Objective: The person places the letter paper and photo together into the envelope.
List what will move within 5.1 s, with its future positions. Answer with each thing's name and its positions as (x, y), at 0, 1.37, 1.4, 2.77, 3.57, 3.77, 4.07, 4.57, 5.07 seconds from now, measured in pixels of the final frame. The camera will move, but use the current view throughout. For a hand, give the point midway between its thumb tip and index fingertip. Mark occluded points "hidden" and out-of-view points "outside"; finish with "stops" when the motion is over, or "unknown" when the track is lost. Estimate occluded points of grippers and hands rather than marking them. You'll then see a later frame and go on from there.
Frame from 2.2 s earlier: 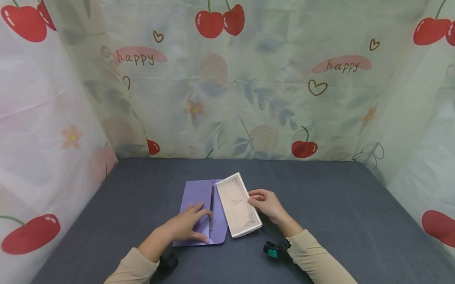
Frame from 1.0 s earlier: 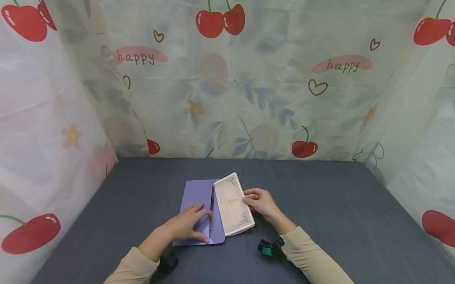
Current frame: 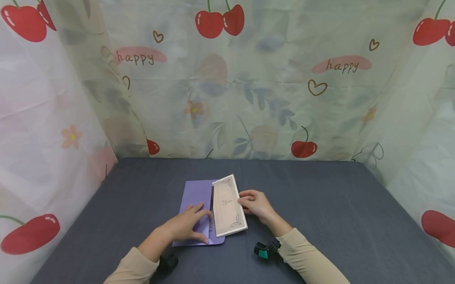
cream letter paper with photo: (229, 205) (223, 208) (223, 208) (219, 209) stops
right hand: (238, 196) (232, 200) (232, 200) (227, 201) (225, 202) stops

